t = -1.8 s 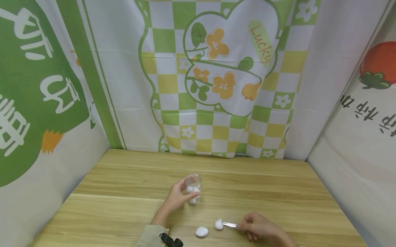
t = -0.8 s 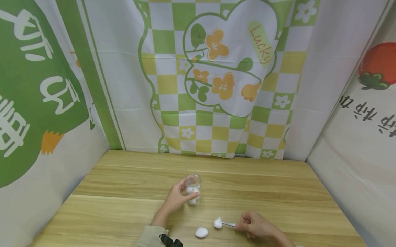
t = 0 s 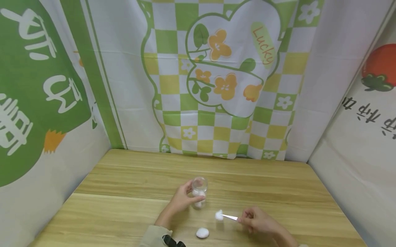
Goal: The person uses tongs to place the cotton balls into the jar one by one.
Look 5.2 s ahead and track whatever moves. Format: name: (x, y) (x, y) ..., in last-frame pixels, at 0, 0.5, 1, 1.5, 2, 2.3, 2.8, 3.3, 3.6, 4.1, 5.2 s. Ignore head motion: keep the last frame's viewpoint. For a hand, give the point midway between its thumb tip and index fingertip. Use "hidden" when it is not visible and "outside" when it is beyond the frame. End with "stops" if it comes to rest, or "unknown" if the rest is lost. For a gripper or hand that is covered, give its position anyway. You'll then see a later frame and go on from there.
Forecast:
metal tongs: (236, 218) (236, 215) (236, 211) (235, 208) (233, 201) (231, 197) (227, 191) (224, 188) (223, 188) (221, 189) (225, 190)
white cotton ball: (219, 215) (220, 210) (219, 206) (218, 204) (216, 195) (214, 192) (211, 185) (208, 183) (206, 183) (203, 184) hidden
right hand: (235, 220) (236, 217) (236, 213) (235, 210) (233, 203) (231, 200) (227, 194) (223, 191) (221, 191) (219, 192) (223, 193)

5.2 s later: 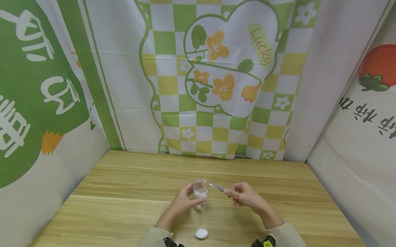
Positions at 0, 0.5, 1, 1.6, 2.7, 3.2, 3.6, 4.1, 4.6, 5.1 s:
metal tongs: (223, 190) (225, 198) (225, 208) (225, 220) (225, 231) (225, 233) (225, 233) (223, 233) stops
right hand: (222, 193) (224, 201) (225, 210) (225, 221) (225, 231) (226, 233) (226, 234) (224, 234) stops

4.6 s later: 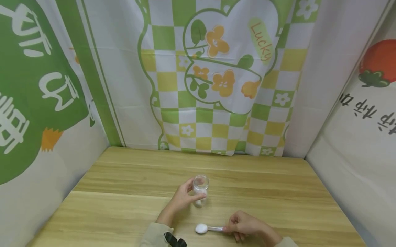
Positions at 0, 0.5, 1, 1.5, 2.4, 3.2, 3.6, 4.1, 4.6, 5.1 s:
metal tongs: (222, 229) (221, 230) (219, 228) (222, 231) (215, 229) (219, 226) (219, 223) (221, 217) (221, 214) (222, 210)
white cotton ball: (201, 228) (201, 228) (199, 228) (200, 227) (198, 226) (202, 222) (202, 219) (203, 213) (203, 210) (203, 205)
right hand: (222, 229) (222, 230) (219, 229) (223, 230) (214, 230) (217, 225) (218, 224) (221, 220) (221, 217) (221, 213)

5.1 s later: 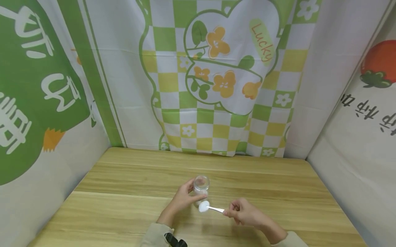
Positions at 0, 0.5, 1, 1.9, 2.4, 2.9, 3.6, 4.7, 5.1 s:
metal tongs: (223, 211) (223, 208) (223, 205) (222, 196) (221, 190) (221, 187) (220, 187) (228, 190) (232, 193)
white cotton ball: (204, 206) (204, 203) (204, 200) (203, 191) (203, 184) (202, 181) hidden hidden hidden
right hand: (222, 214) (222, 211) (222, 208) (221, 199) (220, 194) (219, 191) (217, 190) (221, 191) (222, 193)

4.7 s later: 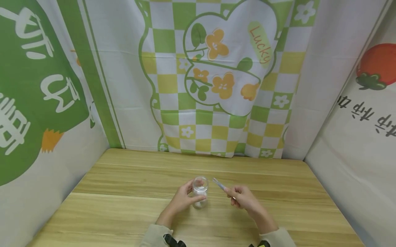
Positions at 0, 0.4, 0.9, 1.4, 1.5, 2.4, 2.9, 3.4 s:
metal tongs: (226, 191) (230, 194) (230, 197) (230, 199) (230, 200) (229, 205) (227, 207) hidden
right hand: (220, 192) (221, 193) (220, 197) (221, 198) (220, 198) (220, 203) (219, 204) unknown

